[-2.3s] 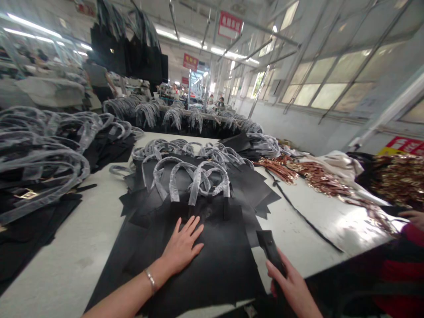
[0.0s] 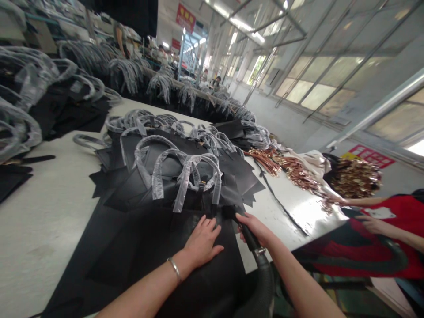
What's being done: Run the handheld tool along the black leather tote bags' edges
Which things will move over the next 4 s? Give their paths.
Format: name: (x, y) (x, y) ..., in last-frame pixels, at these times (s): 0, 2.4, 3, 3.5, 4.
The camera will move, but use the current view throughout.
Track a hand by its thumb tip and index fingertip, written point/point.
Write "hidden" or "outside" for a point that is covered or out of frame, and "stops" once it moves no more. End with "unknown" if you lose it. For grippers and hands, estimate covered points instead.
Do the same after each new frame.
black handheld nozzle tool with hose: (246, 231) hidden (240, 236) (241, 245) (268, 287)
right hand: (237, 215)/(238, 219) (358, 244)/(340, 238) (281, 229)/(283, 228) (239, 286)/(241, 248) (277, 304)/(273, 283)

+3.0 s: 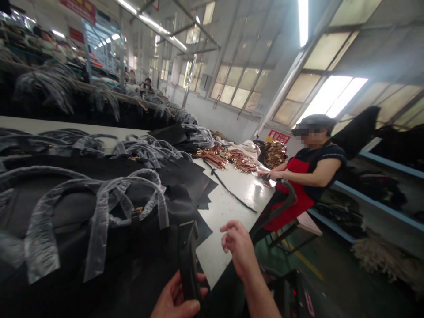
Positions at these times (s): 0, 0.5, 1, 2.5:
black handheld nozzle tool with hose: (188, 263) (192, 273) (230, 299) (227, 278)
left hand: (196, 305)/(198, 271) (199, 300)/(198, 273) (182, 286)/(178, 260) (185, 266)/(177, 241)
right hand: (227, 230)/(229, 228) outside/(192, 277) outside/(236, 288) (230, 278)/(226, 265)

